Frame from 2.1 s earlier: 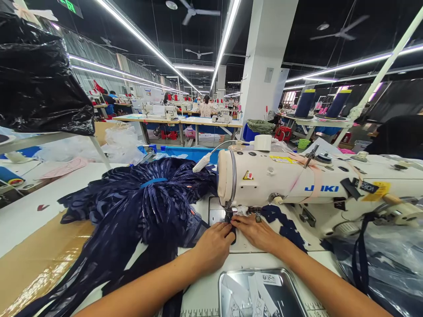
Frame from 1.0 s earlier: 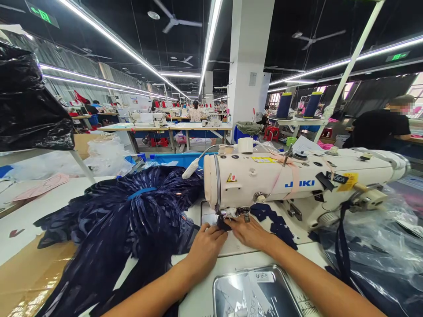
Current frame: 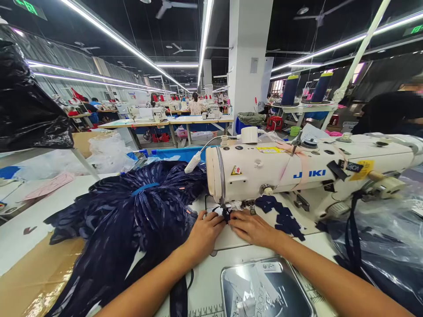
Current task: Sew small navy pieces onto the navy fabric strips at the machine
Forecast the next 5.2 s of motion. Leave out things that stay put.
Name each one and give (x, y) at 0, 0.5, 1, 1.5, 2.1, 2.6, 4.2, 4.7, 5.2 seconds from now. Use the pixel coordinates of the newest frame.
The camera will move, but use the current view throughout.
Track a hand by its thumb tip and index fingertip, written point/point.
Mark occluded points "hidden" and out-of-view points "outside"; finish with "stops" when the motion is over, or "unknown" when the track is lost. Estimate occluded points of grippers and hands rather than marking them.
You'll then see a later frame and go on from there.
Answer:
tied bundle of navy fabric strips: (134, 211) (134, 208) (132, 210) (134, 211) (134, 211) (134, 211) (129, 217) (135, 221) (132, 220)
left hand: (217, 230)/(228, 225) (214, 229)/(226, 223) (207, 221)/(224, 219) (213, 218)/(217, 213) (214, 215)/(219, 212) (215, 212)/(220, 209) (221, 264)/(211, 258) (235, 235)/(235, 240) (225, 251)/(234, 244)
right hand: (234, 228)/(228, 226) (233, 228)/(228, 225) (233, 220)/(228, 216) (237, 210)/(229, 212) (233, 214)/(229, 214) (233, 214)/(228, 213) (210, 226)/(205, 221) (281, 221)/(277, 228) (257, 212)/(250, 214)

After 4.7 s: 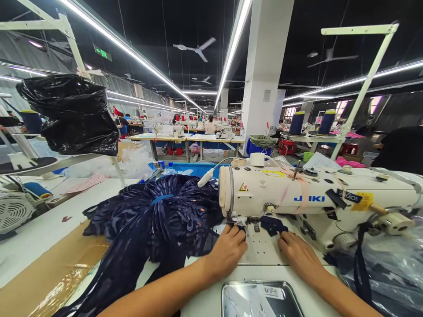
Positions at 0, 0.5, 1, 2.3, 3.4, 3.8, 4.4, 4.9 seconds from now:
small navy fabric piece: hidden (258, 236) (249, 248) (233, 238) (237, 241) (236, 243) (235, 239) (235, 237)
left hand: (239, 252)/(238, 256) (228, 265)/(237, 260) (227, 265)/(237, 258) (231, 270)/(234, 268) (229, 264)/(235, 262) (227, 262)/(237, 262) (230, 254)/(236, 251) (231, 249)/(236, 246)
right hand: (287, 245)/(283, 253) (262, 232)/(255, 233) (252, 250)/(246, 250) (243, 244)/(237, 248) (239, 238)/(239, 243) (239, 243)/(237, 248) (246, 240)/(233, 235) (247, 237)/(233, 232)

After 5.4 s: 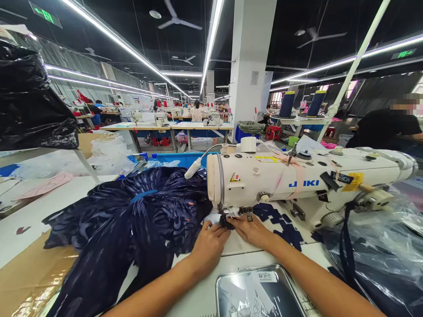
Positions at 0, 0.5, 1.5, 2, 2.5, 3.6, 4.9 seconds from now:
left hand: (223, 238)/(230, 236) (216, 233)/(225, 229) (213, 238)/(224, 232) (208, 231)/(222, 228) (212, 226)/(213, 225) (211, 220)/(216, 217) (214, 222)/(213, 220)
right hand: (236, 225)/(225, 222) (232, 231)/(223, 230) (232, 233)/(226, 232) (231, 232)/(225, 225) (229, 216)/(228, 217) (230, 221)/(227, 225) (235, 219)/(228, 220)

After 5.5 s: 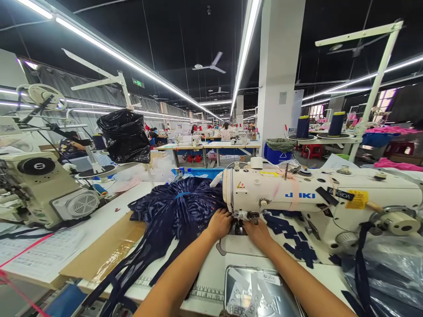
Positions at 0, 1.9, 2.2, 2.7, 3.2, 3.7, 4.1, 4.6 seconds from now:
tied bundle of navy fabric strips: (177, 209) (175, 222) (172, 213) (181, 201) (179, 203) (177, 208) (178, 210) (176, 212)
small navy fabric piece: hidden hidden hidden hidden hidden (252, 234) (251, 235) (240, 231)
left hand: (230, 223)/(231, 221) (215, 274)/(211, 277) (199, 248)/(215, 242) (212, 240)/(215, 250) (236, 233)/(238, 240) (229, 246)/(241, 243) (230, 246)/(242, 245) (233, 249)/(240, 246)
right hand: (246, 222)/(242, 224) (204, 207)/(203, 206) (219, 232)/(216, 228) (291, 235)/(285, 235) (287, 240)/(285, 245) (254, 232)/(250, 233) (250, 239)/(249, 239) (245, 232)/(242, 235)

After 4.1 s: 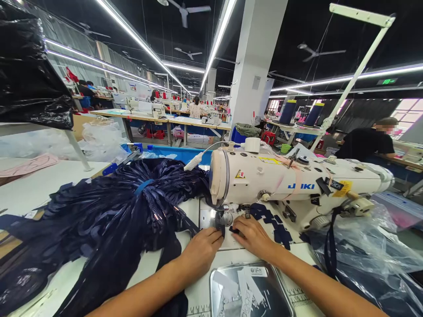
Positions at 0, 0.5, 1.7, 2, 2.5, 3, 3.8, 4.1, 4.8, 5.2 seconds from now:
small navy fabric piece: (234, 230) (221, 226) (223, 229) (223, 226) (223, 224) (222, 220) (219, 218) stops
left hand: (211, 248)/(225, 242) (216, 251)/(223, 245) (215, 246)/(224, 242) (216, 242)/(223, 240) (216, 239)/(223, 236) (217, 232)/(223, 230) (208, 231)/(221, 227) (208, 232)/(221, 229) (203, 232)/(218, 228) (199, 224)/(217, 224)
right hand: (233, 234)/(232, 234) (227, 226)/(222, 229) (232, 228)/(221, 227) (232, 226)/(220, 224) (233, 224)/(220, 221) (233, 222)/(221, 218) (228, 228)/(219, 227) (228, 230)/(220, 227) (226, 230)/(221, 228) (226, 229)/(221, 221)

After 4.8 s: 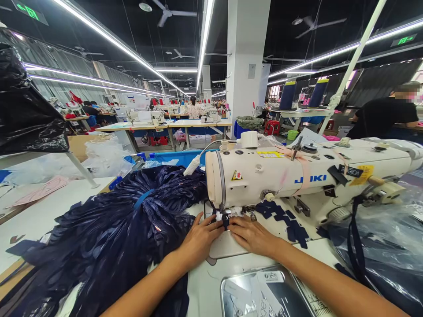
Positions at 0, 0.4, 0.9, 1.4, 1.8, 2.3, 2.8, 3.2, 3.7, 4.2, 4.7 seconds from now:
tied bundle of navy fabric strips: (129, 220) (128, 220) (129, 221) (130, 221) (130, 222) (129, 225) (116, 234) (126, 229) (129, 221) (134, 221) (141, 216)
left hand: (210, 237)/(225, 231) (205, 229)/(224, 226) (214, 225)/(217, 223) (210, 223)/(219, 216) (211, 223)/(220, 214) (213, 222)/(221, 215) (162, 229)/(171, 226) (187, 277)/(177, 284) (206, 257)/(201, 260) (214, 288)/(210, 298) (228, 233)/(232, 241)
right hand: (233, 233)/(228, 231) (234, 232)/(227, 223) (230, 215)/(227, 213) (232, 221)/(231, 224) (233, 221)/(231, 223) (234, 221)/(229, 222) (224, 250)/(213, 247) (183, 224)/(181, 215) (199, 232)/(195, 224) (276, 215)/(268, 216) (270, 214)/(267, 220)

